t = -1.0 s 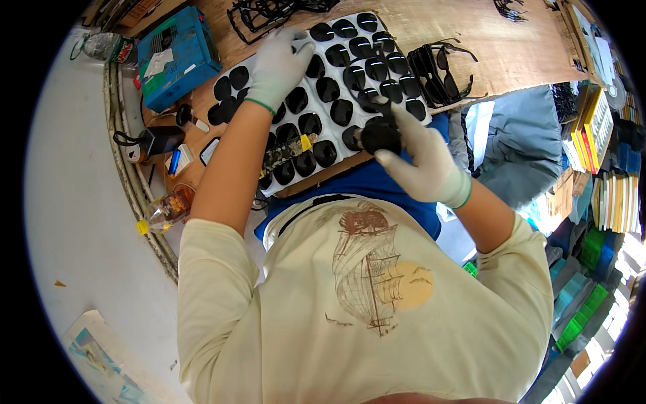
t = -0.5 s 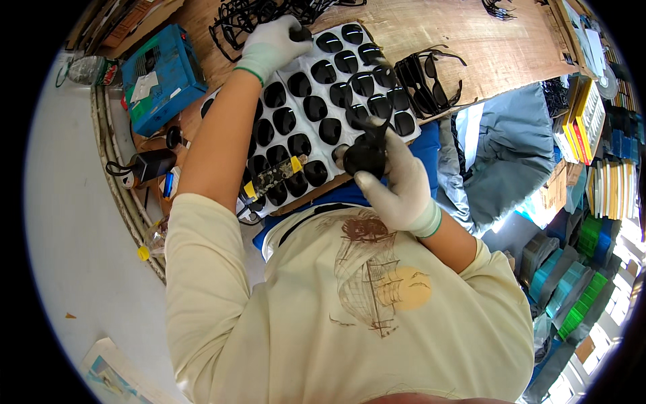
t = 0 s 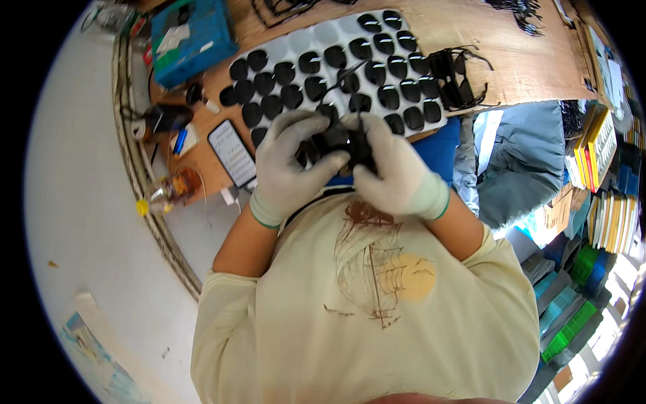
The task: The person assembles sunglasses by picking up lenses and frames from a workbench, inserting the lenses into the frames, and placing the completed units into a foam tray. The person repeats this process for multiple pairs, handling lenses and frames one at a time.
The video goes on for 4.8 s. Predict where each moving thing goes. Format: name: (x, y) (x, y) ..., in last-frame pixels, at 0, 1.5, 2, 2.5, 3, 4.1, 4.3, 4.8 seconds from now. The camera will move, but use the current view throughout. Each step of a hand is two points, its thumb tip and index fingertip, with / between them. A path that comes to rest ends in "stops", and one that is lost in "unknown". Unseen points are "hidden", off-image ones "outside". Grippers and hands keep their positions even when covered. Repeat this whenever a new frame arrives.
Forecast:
black sunglasses: (341, 139) (339, 175) (331, 186) (341, 172) (341, 170) (353, 152) (354, 160) (484, 65)
dark sunglass lens: (328, 143) (339, 185) (330, 196) (341, 182) (339, 177) (350, 161) (354, 161) hidden
left hand: (336, 157)/(320, 125) (331, 186)/(334, 177) (318, 204)/(321, 193) (325, 192)/(327, 186) (331, 177)/(344, 170) (334, 181)/(324, 173) (344, 179)/(325, 174) (354, 153)/(356, 145)
right hand: (360, 166)/(354, 121) (354, 193)/(337, 191) (346, 204)/(327, 203) (355, 188)/(343, 186) (350, 193)/(349, 179) (347, 180)/(351, 170) (352, 184)/(366, 176) (476, 70)/(484, 73)

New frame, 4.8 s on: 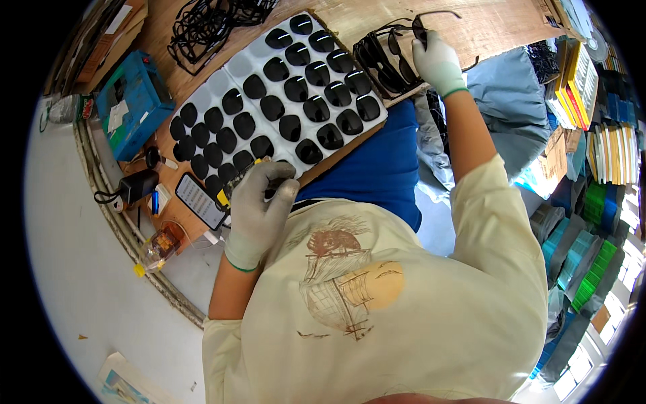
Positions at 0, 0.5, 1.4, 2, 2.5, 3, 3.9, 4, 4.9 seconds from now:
black sunglasses: (419, 32) (384, 51) stops
dark sunglass lens: (189, 114) (189, 114) (186, 117) (202, 132) (301, 134) (269, 150) (233, 27) (231, 30) (296, 208)
black empty glasses frame: hidden hidden hidden hidden (224, 179) (228, 214) (131, 246) (133, 250) (255, 223)
black empty glasses frame: hidden hidden hidden hidden (202, 102) (236, 107) (198, 60) (198, 60) hidden
left hand: (284, 185)/(286, 175) (288, 171)/(288, 164) (189, 23)/(172, 45) (143, 30)/(144, 38) (163, 165)/(163, 150) (177, 177)/(168, 167) (108, 249)/(109, 233) (108, 252)/(111, 235) (262, 255)/(253, 216)
right hand: (409, 41)/(421, 42) (386, 52)/(385, 50) (198, 123)/(200, 113) (202, 137)/(206, 126) (306, 143)/(314, 135) (284, 151)/(286, 142) (230, 19)/(238, 21) (231, 22)/(238, 23) (309, 215)/(308, 175)

